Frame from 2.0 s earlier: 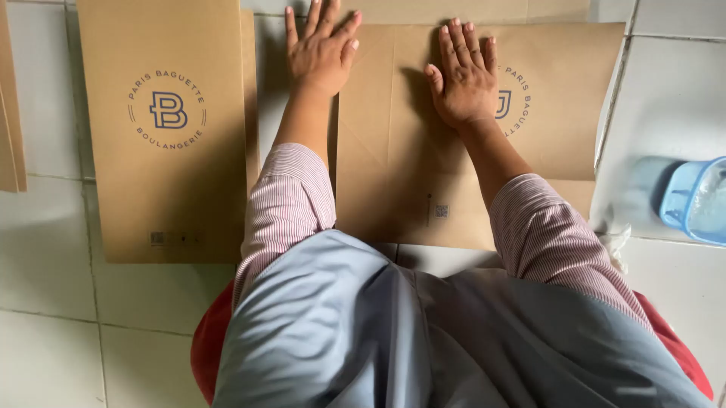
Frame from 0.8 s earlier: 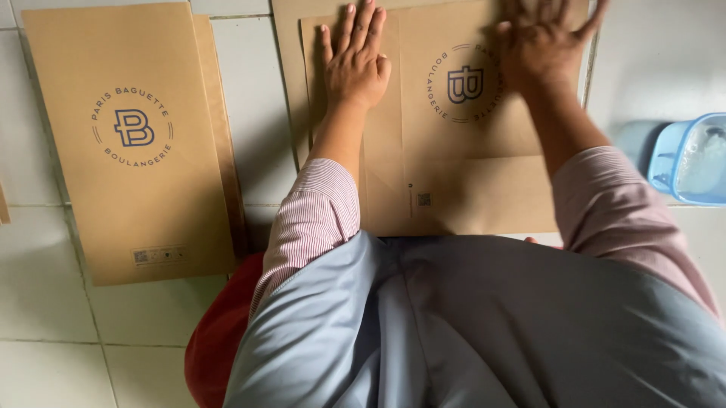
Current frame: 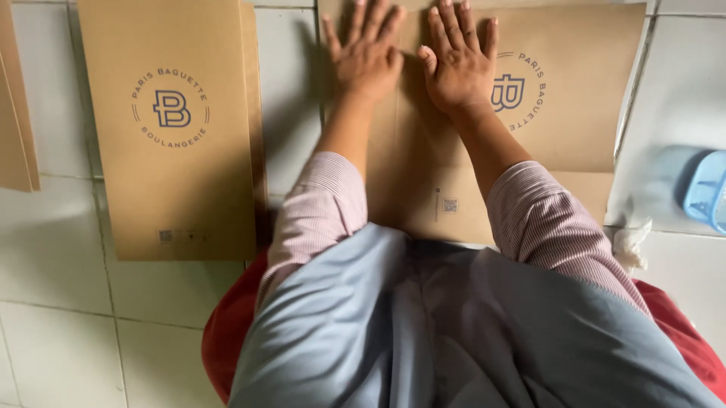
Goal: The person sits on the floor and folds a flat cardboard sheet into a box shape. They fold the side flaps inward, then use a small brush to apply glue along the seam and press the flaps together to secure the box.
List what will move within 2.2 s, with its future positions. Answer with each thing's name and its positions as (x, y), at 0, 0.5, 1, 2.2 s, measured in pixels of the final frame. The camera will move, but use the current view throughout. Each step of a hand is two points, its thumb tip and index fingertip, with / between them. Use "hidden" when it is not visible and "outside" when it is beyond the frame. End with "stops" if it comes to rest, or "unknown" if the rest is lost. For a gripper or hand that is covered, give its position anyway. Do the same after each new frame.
brown paper bag with Paris Baguette logo: (476, 125) (486, 126) (488, 146) (490, 216)
left hand: (395, 49)/(401, 8) (395, 112)/(367, 72) (434, 186)/(413, 144) (390, 220)/(366, 178)
right hand: (420, 48)/(434, 9) (424, 45)/outside (448, 208)/(461, 175) (553, 224)/(560, 185)

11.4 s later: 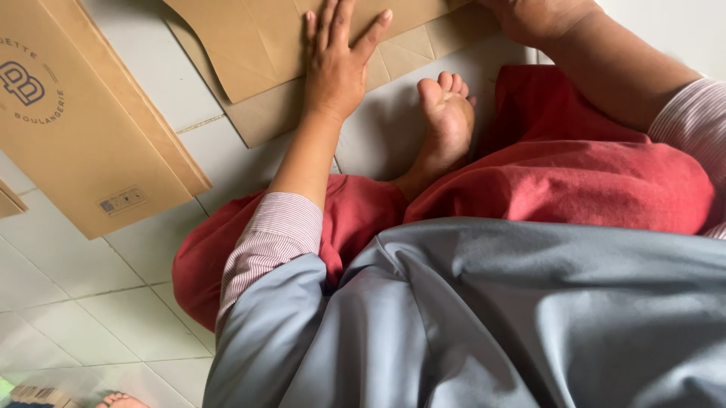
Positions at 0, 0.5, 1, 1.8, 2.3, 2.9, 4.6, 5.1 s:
brown paper bag with Paris Baguette logo: (340, 23) (331, 18) (330, 6) outside outside outside (319, 3) (313, 2)
left hand: (364, 49)/(386, 11) (398, 33)/(386, 15) (403, 44)/outside (413, 46)/outside (404, 33)/outside (293, 50)/(242, 24) (317, 117)/(278, 73) (274, 34)/outside

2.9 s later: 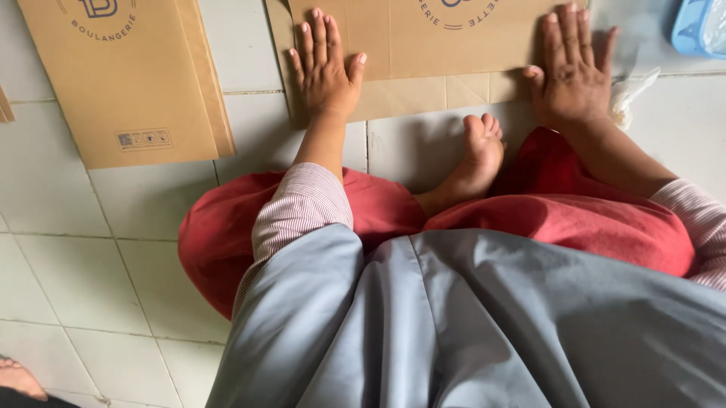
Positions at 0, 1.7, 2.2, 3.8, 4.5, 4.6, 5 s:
brown paper bag with Paris Baguette logo: (437, 23) (412, 22) (409, 19) outside (415, 28) (418, 25) (412, 30)
left hand: (362, 55)/(328, 18) (367, 118)/(345, 69) (358, 34)/outside outside (367, 70)/(388, 52) (377, 75)/(388, 45) (385, 70)/(383, 31)
right hand: (527, 63)/(552, 12) outside outside outside (446, 61)/(428, 51) (441, 63)/(430, 40) (429, 50)/(415, 32)

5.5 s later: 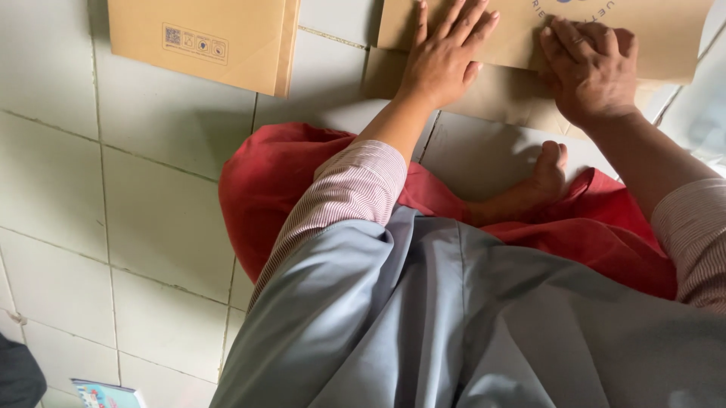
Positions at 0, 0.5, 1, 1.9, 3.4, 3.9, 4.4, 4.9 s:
brown paper bag with Paris Baguette logo: (539, 25) (540, 27) (531, 40) (522, 45) (532, 22) (527, 18) (515, 15) (519, 21)
left hand: (479, 63)/(497, 14) (478, 64)/(492, 16) (481, 65)/(490, 18) (474, 64)/(488, 21) (559, 73)/(566, 38) (551, 68)/(561, 37) (543, 67)/(561, 37) (535, 74)/(558, 41)
right hand: (548, 66)/(544, 30) (541, 70)/(541, 29) (569, 70)/(572, 41) (568, 89)/(567, 50) unknown

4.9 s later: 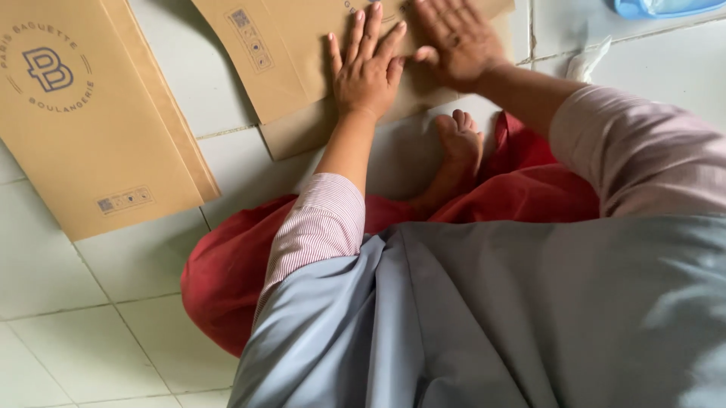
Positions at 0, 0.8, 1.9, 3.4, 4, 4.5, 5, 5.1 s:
brown paper bag with Paris Baguette logo: (357, 28) (368, 21) (369, 15) (358, 11) outside (318, 10) (166, 69) (125, 102)
left hand: (402, 58)/(403, 23) (407, 59)/(394, 13) (317, 77)/(290, 47) (328, 75)/(247, 69) outside (244, 68)/(212, 56) (107, 138)/(75, 113) (62, 169)/(33, 138)
right hand: (414, 52)/outside outside (366, 74)/(366, 22) (450, 7)/outside (382, 33)/(420, 26) (354, 80)/(361, 90) (259, 137)/(260, 73) (209, 135)/(204, 75)

